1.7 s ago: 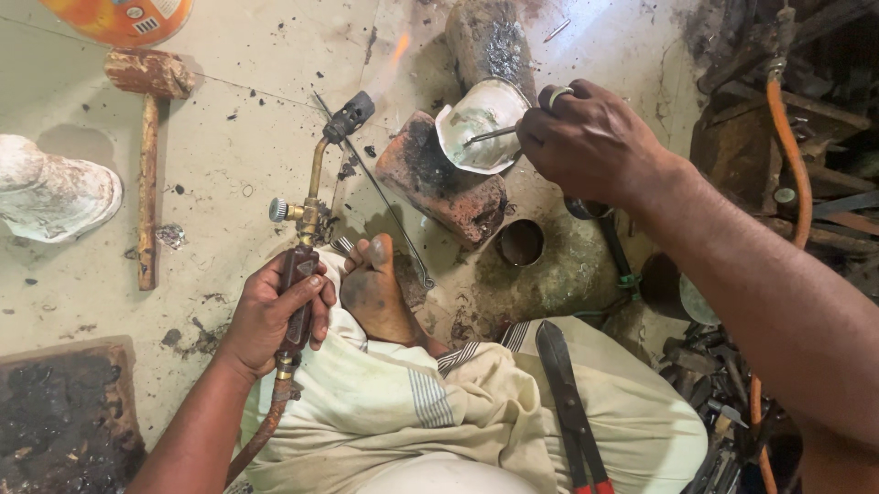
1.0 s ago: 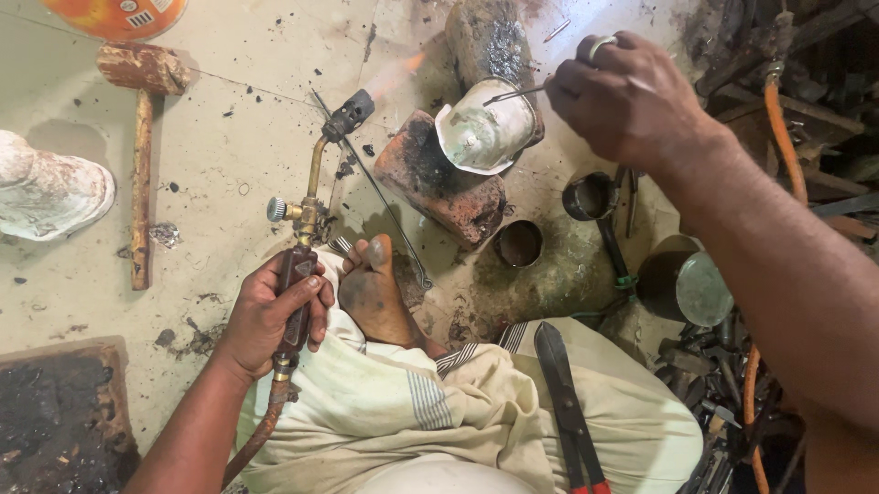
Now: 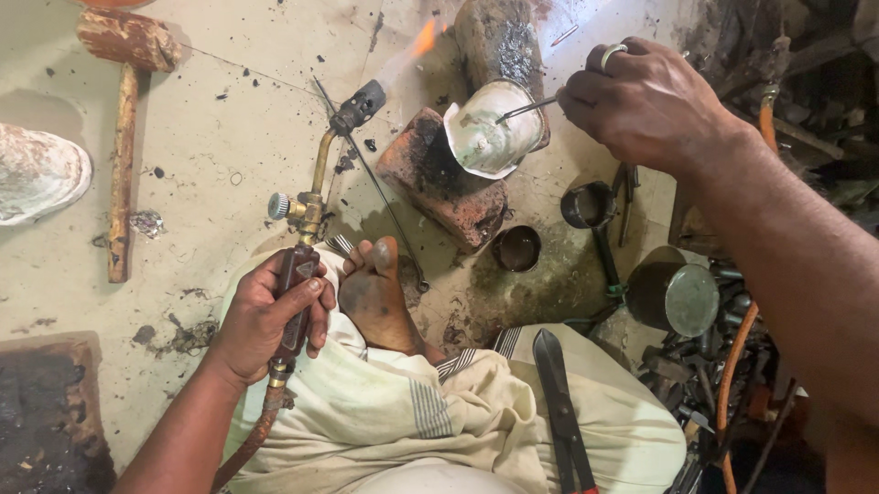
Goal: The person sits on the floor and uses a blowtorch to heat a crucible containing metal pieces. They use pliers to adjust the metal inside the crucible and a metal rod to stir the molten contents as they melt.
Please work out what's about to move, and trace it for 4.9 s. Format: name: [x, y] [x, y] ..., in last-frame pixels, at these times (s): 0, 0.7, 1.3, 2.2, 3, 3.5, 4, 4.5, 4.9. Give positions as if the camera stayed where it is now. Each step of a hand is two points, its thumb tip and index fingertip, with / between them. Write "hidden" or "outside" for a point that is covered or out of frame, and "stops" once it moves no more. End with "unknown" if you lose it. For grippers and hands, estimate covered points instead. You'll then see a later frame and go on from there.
brass gas blowtorch: [309, 228] [314, 227] [311, 226] [306, 223] [291, 217] [279, 213] stops
metal tweezers: [540, 104] [553, 100] [576, 237] [558, 267] [588, 288] [613, 282] [554, 257] [571, 260] [531, 249]
left hand: [317, 281]/[320, 278] [320, 280]/[323, 280] [320, 280]/[324, 274] [322, 285]/[325, 276] [312, 277]/[318, 267] stops
right hand: [590, 106]/[567, 101] [591, 87]/[584, 93] [589, 248]/[595, 234] [573, 281]/[573, 265] [600, 301]/[604, 290] [617, 287]/[621, 277] [563, 269]/[562, 261] [580, 274]/[581, 260] [545, 260]/[544, 261]

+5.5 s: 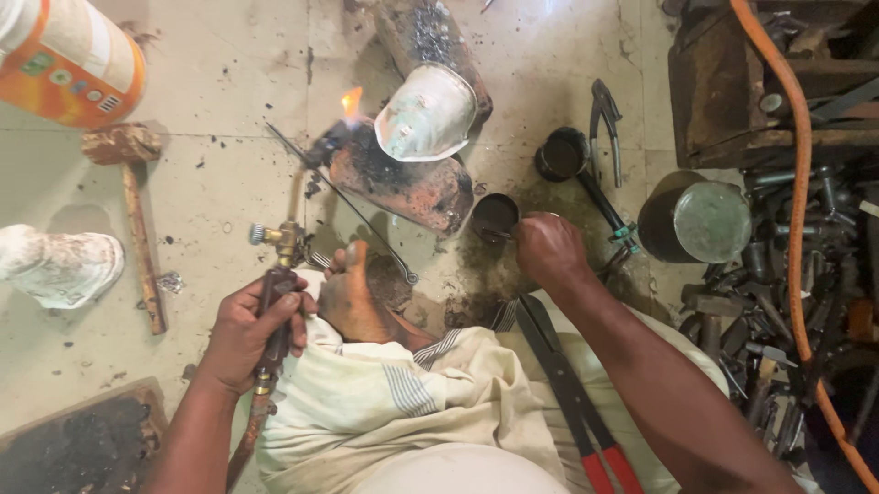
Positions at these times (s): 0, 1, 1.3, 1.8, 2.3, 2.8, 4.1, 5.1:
brass gas blowtorch: [287, 252] [308, 261] [311, 255] [320, 257] stops
metal tweezers: [508, 235] [523, 240] [524, 233] [528, 249] [525, 262] [590, 251] [563, 241] [563, 241]
red-handled metal shears: [571, 403] [571, 403] [571, 403] [571, 403] [571, 403] [571, 403] [530, 359] [533, 387]
small thin metal strip: hidden hidden hidden [466, 226] [468, 233] [449, 261] [476, 233] [475, 247]
left hand: [295, 297]/[304, 288] [297, 307]/[281, 287] [308, 289]/[285, 258] [457, 242]/[452, 222] [463, 240]/[464, 236] [447, 256]/[447, 257] [475, 230]/[470, 238] [469, 242]/[464, 248]
right hand: [529, 245]/[520, 241] [536, 248]/[535, 231] [539, 248]/[535, 233] [546, 262]/[537, 252] [547, 285]/[536, 267] [604, 279]/[609, 258] [573, 464]/[574, 447] [561, 476]/[560, 460]

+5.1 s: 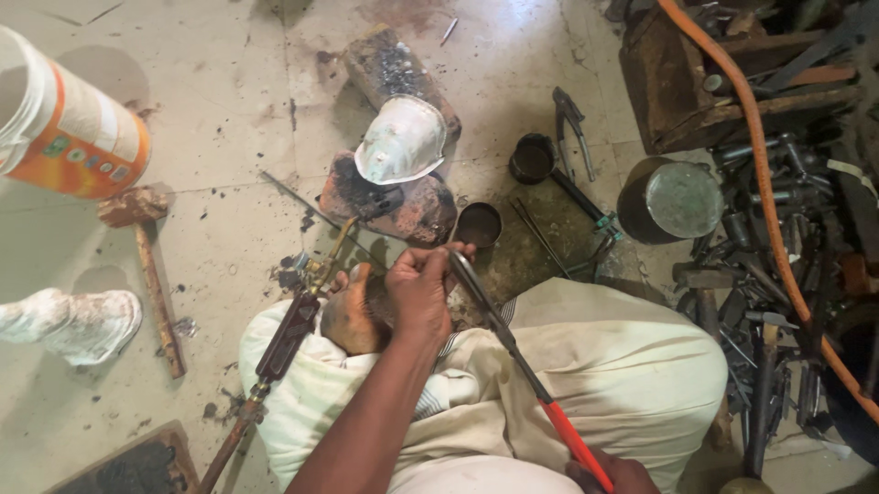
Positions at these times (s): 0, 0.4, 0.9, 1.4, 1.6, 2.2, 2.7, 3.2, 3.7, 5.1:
brass gas blowtorch: [316, 281] [316, 281] [316, 281] [316, 281] [316, 281] [300, 286] [282, 299] [293, 289] [284, 285] [253, 285]
metal tweezers: [540, 236] [540, 236] [540, 236] [528, 226] [525, 220] [459, 284] [439, 291] [440, 292] [439, 291] [387, 180]
red-handled metal shears: [536, 384] [572, 425] stops
left hand: [442, 247]/[438, 253] [446, 259]/[444, 260] [433, 261]/[441, 255] [442, 256]/[435, 246] [380, 251]/[379, 245] [290, 325]/[269, 320] [269, 343]/[258, 348] [285, 330]/[279, 322] [279, 327]/[273, 324] [252, 328]/[247, 322]
right hand: [576, 471]/[575, 457] outside [679, 493]/[688, 492] [537, 252]/[545, 243] [546, 240]/[542, 233] [475, 289]/[477, 288] [471, 296]/[477, 301] [471, 306]/[477, 311] [470, 308]/[474, 309] [421, 198]/[421, 192]

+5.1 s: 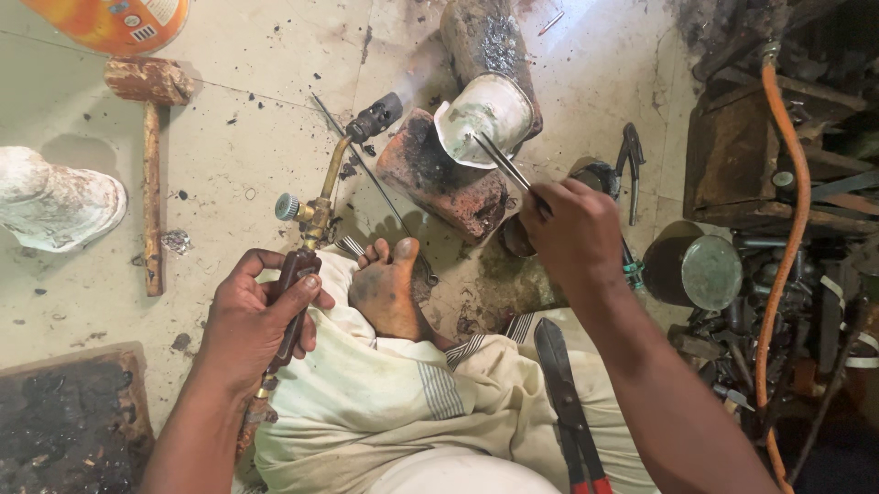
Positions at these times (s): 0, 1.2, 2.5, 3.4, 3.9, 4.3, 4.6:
brass gas blowtorch: [313, 231] [388, 263] [387, 264] [385, 262] [377, 257] stops
metal tweezers: [511, 172] hidden hidden hidden [464, 279] stops
left hand: [315, 282]/[302, 271] [389, 327]/[373, 318] [383, 329]/[373, 289] [379, 330]/[369, 296] [374, 328]/[357, 314] stops
right hand: [529, 200]/[529, 194] [373, 250]/[400, 228] [381, 258]/[399, 239] [382, 254]/[398, 228] [486, 252]/[494, 255] [408, 244]/[410, 236] [407, 240]/[405, 228]

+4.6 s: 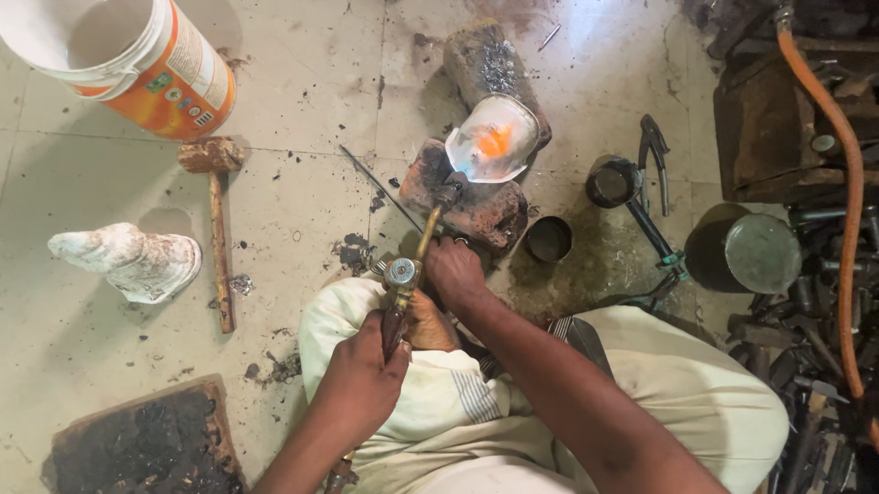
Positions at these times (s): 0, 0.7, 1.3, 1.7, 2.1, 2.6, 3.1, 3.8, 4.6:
long thin metal rod: [400, 206] [644, 304] [369, 140] [353, 137] [460, 152] [559, 166] [328, 182] [319, 171] [330, 170]
right hand: [439, 262]/[437, 251] [670, 364]/[672, 350] [402, 296]/[405, 245] [399, 290]/[401, 244] [512, 276]/[512, 245] [620, 290]/[598, 268] [402, 298]/[393, 264] stops

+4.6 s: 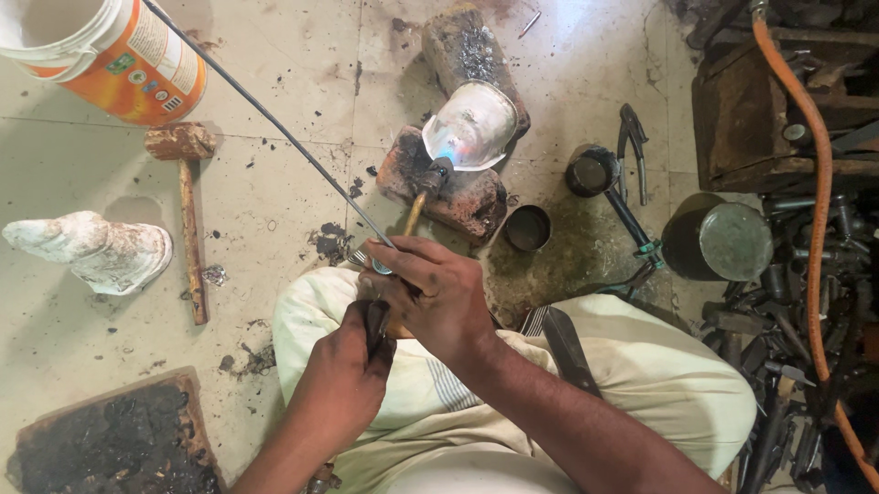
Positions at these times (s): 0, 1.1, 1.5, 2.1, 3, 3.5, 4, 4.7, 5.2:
long thin metal rod: [273, 123] [560, 182] [548, 180] stops
right hand: [375, 283]/[371, 244] [650, 248]/[637, 231] [644, 240]/[624, 224] [635, 241]/[614, 222] stops

